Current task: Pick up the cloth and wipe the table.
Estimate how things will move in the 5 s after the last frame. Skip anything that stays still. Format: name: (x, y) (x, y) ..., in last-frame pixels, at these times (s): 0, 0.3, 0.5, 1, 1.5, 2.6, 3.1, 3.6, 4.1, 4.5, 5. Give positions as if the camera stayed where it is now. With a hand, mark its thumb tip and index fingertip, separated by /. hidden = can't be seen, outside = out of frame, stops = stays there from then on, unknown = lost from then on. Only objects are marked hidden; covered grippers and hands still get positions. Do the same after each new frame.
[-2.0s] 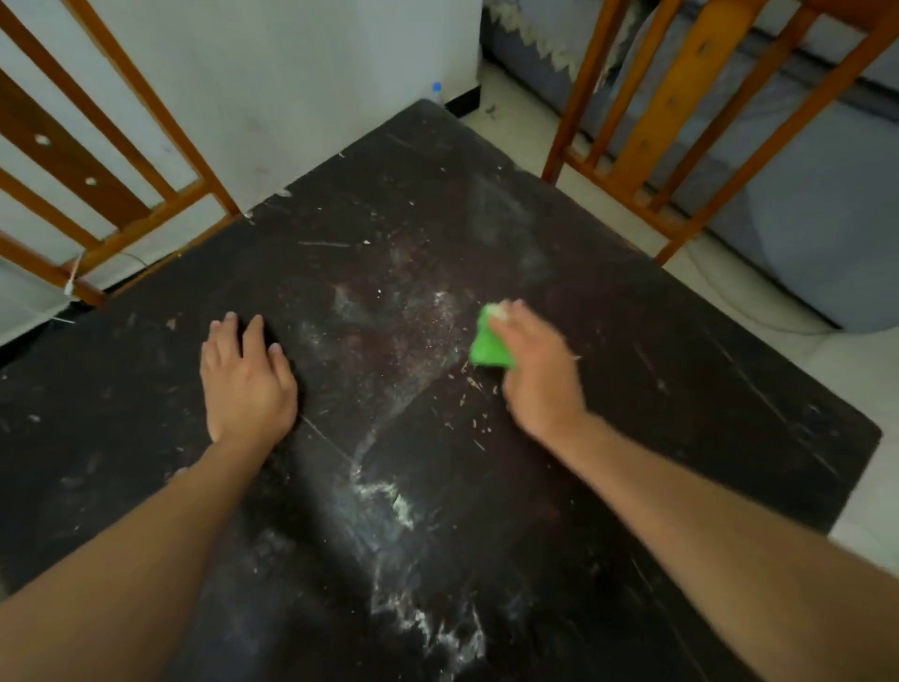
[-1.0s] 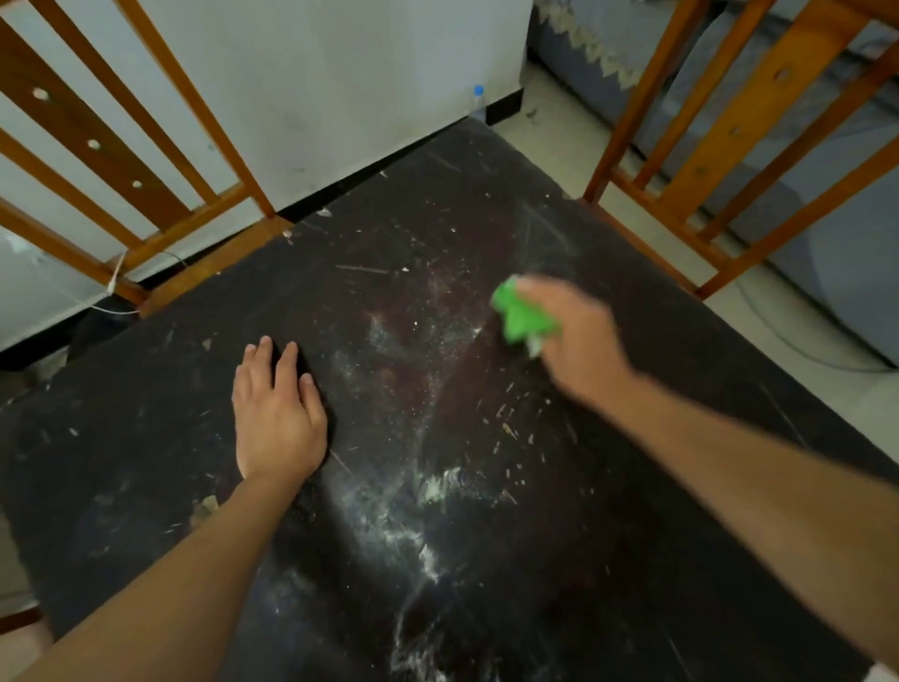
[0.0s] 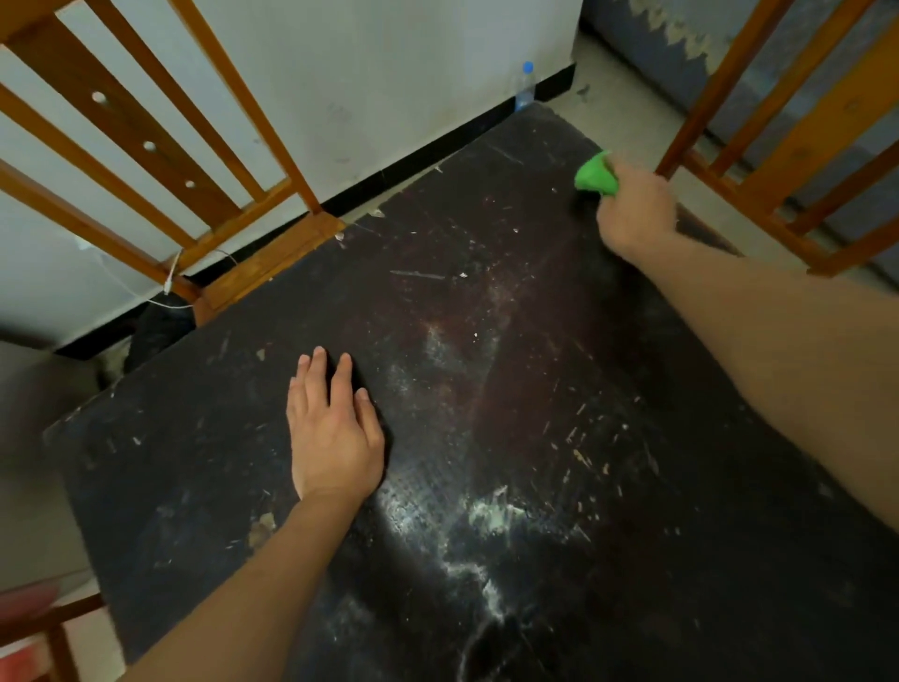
green cloth: (596, 176) (497, 454) (517, 280) (460, 375) (474, 169) (348, 498) (251, 303) (264, 514) (253, 581) (128, 362) outside
left hand: (355, 391)/(337, 362) (357, 391)/(337, 363) (356, 389)/(339, 360) (358, 389)/(341, 360) (222, 430)/(194, 408) (223, 432)/(199, 409) (140, 602)/(96, 578) (140, 604)/(100, 577) (137, 603)/(93, 579) outside outside
right hand: (613, 195)/(613, 162) (524, 462)/(472, 421) (531, 300)/(511, 263) (496, 374)/(447, 348) (485, 185)/(477, 164) (382, 480)/(324, 469) (275, 309)/(241, 279) (292, 499)/(226, 501) (299, 564)/(225, 578) (141, 366)/(113, 344) (321, 650)/outside

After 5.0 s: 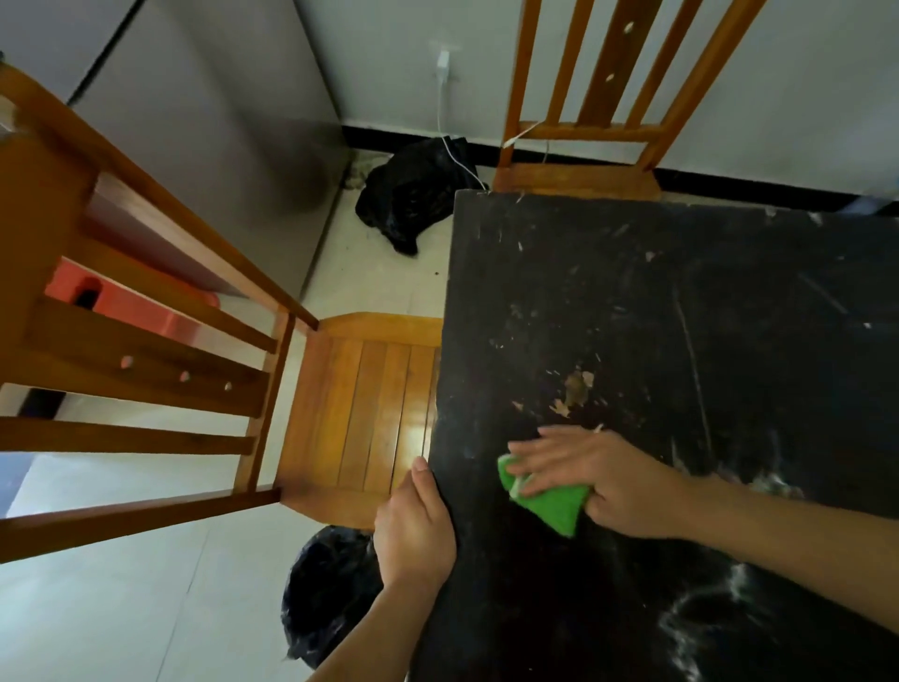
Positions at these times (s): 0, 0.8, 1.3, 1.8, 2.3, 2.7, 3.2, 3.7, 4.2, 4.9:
green cloth: (548, 499) (563, 541) (605, 466) outside (684, 578) (770, 428) (786, 379) (816, 521) (650, 656) outside
left hand: (417, 460)/(442, 497) (412, 459)/(439, 499) (411, 461)/(421, 477) (496, 409)/(483, 373) (499, 413)/(485, 375) (497, 410)/(483, 371) (496, 411)/(484, 373) (497, 409)/(485, 369) (499, 414)/(485, 372) (491, 544)/(486, 484)
right hand: (588, 497)/(516, 487) (606, 535)/(532, 515) (626, 518)/(582, 451) outside (699, 601)/(688, 539) (791, 485)/(780, 419) (793, 408)/(795, 359) (842, 564)/(819, 493) outside/(663, 627) outside

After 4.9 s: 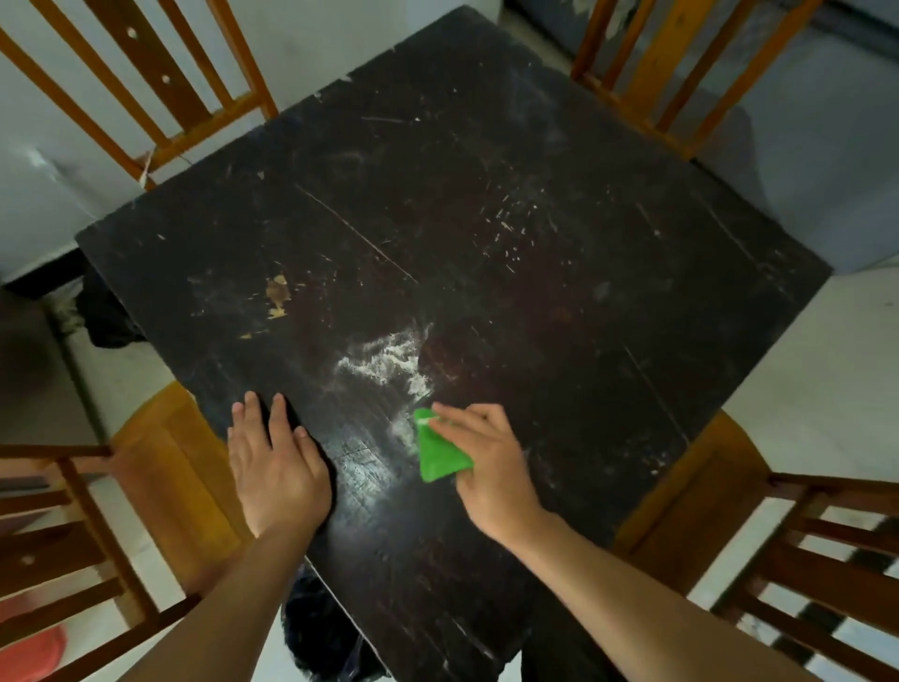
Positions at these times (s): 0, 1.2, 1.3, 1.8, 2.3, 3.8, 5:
green cloth: (438, 449) (601, 410) (598, 433) (518, 560) (480, 488) (616, 305) (386, 334)
left hand: (294, 430)/(270, 403) (295, 429)/(272, 399) (295, 428)/(272, 396) (284, 427)/(276, 393) (244, 361)/(235, 329) (247, 355)/(234, 329) (249, 353)/(240, 332)
right hand: (466, 470)/(433, 419) (609, 424)/(621, 397) (599, 450)/(611, 424) (512, 571)/(547, 546) (478, 502)/(513, 467) (630, 320)/(635, 290) (412, 339)/(382, 311)

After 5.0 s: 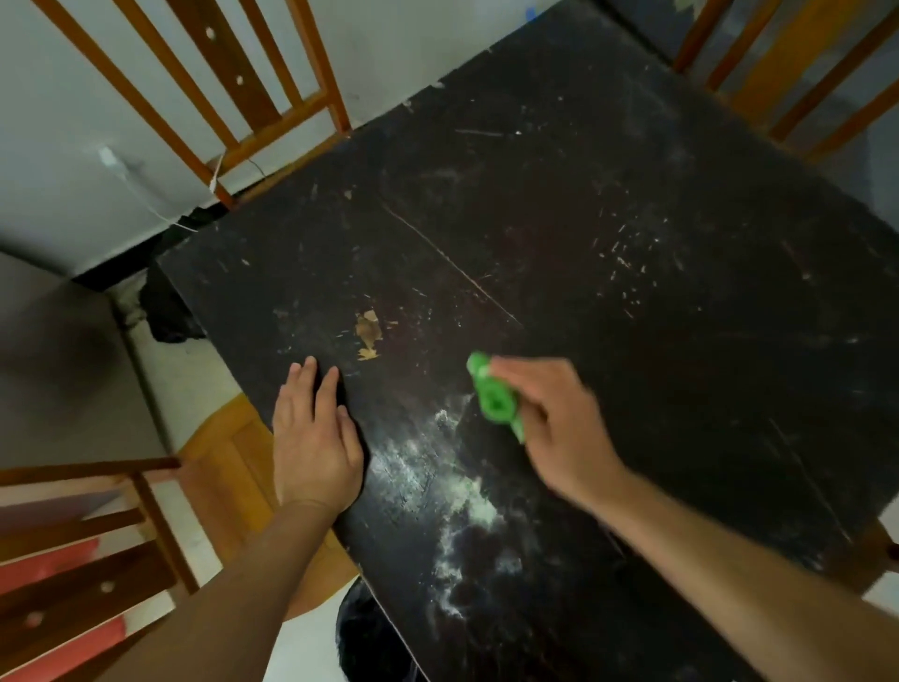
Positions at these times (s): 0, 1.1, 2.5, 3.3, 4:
green cloth: (493, 394) (422, 438) outside outside outside
trash bin with black liner: (374, 637) (374, 637) (374, 637) outside outside
left hand: (339, 404)/(324, 374) (333, 405)/(325, 374) outside outside outside
right hand: (523, 400)/(490, 367) (455, 434)/(410, 420) outside/(448, 667) outside outside

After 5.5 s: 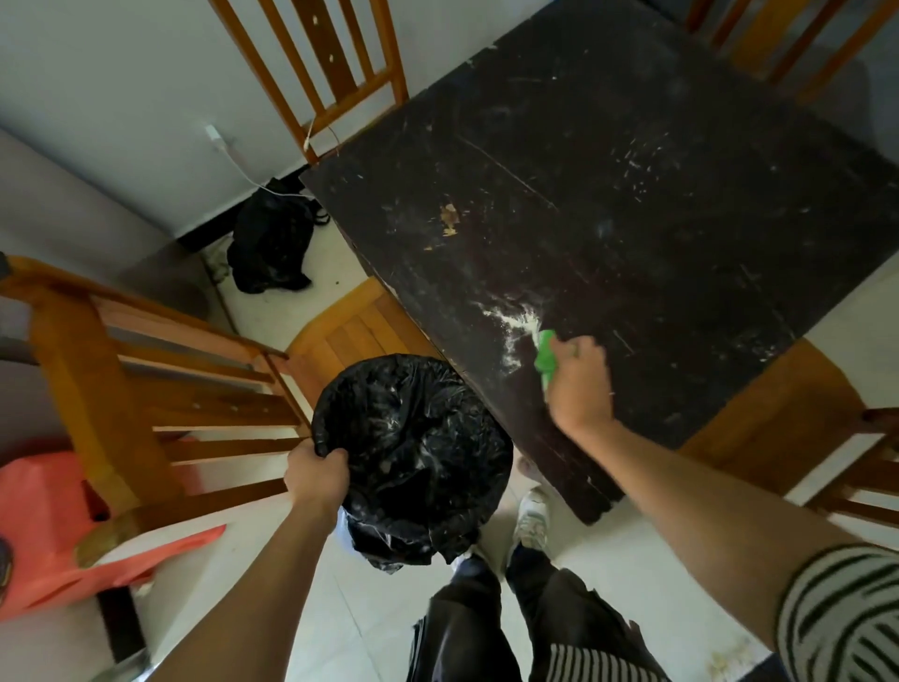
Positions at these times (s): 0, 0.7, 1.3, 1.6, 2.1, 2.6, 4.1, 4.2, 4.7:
green cloth: (545, 359) (573, 305) (547, 297) (524, 312) (514, 295) (442, 378) (572, 246) (516, 337) (510, 305)
trash bin with black liner: (413, 453) (416, 451) (417, 452) (416, 450) (415, 447) (415, 444) (438, 464) stops
left hand: (337, 458)/(340, 455) (341, 451)/(345, 450) (341, 452)/(345, 449) (338, 450)/(343, 444) (338, 447)/(344, 440) (336, 444)/(341, 436) (373, 485)/(378, 478) (377, 487)/(381, 484) (384, 490)/(387, 484)
right hand: (553, 372)/(550, 344) (587, 315)/(581, 288) (567, 301)/(550, 276) (542, 328)/(528, 301) (537, 302)/(516, 274) (463, 381)/(426, 364) (594, 266)/(576, 250) (551, 353)/(519, 340) (532, 321)/(513, 296)

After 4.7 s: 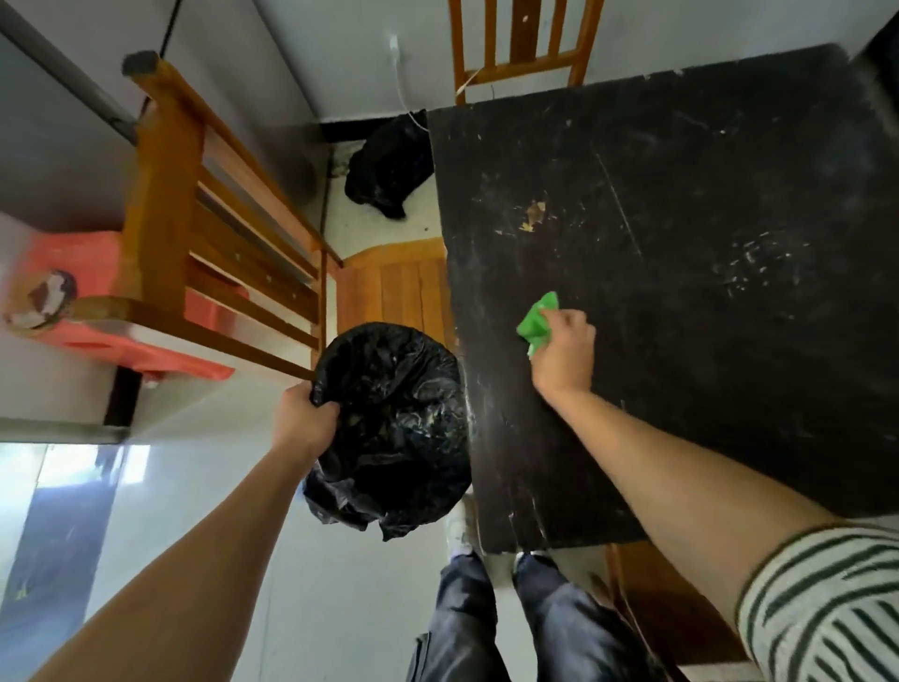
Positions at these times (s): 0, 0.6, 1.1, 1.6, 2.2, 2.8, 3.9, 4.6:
green cloth: (537, 322) (476, 190) (422, 430) (430, 446) (507, 498) (518, 541) (54, 569) outside
trash bin with black liner: (389, 425) (385, 403) (379, 428) (384, 490) (385, 563) (390, 618) outside outside
left hand: (329, 410)/(336, 408) (323, 384)/(330, 380) (312, 413)/(321, 407) (316, 480)/(324, 476) (314, 545)/(318, 543) (312, 628)/(317, 615) outside outside
right hand: (547, 348)/(545, 315) (490, 197)/(481, 170) (445, 422)/(414, 424) (456, 453)/(431, 446) (523, 532)/(515, 495) (530, 563)/(531, 527) (47, 558)/(54, 556) outside

